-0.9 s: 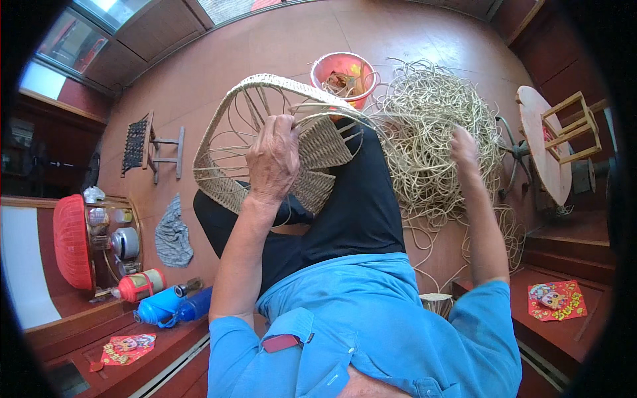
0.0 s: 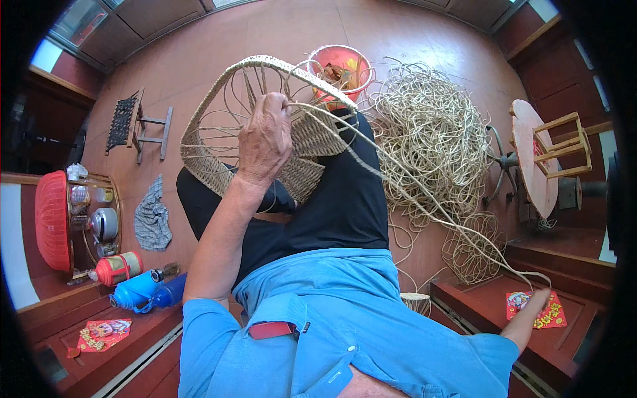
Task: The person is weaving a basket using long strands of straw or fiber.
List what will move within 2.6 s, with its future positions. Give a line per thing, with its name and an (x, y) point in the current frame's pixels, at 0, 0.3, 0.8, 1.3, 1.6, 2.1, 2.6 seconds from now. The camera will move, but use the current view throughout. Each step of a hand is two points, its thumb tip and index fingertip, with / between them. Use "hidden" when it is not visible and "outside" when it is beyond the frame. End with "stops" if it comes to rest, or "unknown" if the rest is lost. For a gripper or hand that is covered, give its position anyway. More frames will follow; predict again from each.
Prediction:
long straw weaving strand: (393, 169) (345, 142) (353, 118) (342, 124) (340, 127) (339, 123) (344, 134)
left hand: (286, 110)/(283, 103) (288, 105)/(282, 106) (275, 106)/(270, 103) (279, 98)/(276, 93) (273, 107)/(272, 101) (274, 100)/(273, 94) (250, 121)/(249, 98)
right hand: (545, 257)/(541, 258) (456, 169)/(456, 159) (424, 149)/(420, 144) (435, 168)/(430, 155) (294, 141)/(290, 111) (279, 137)/(279, 118) (275, 139)/(275, 113)

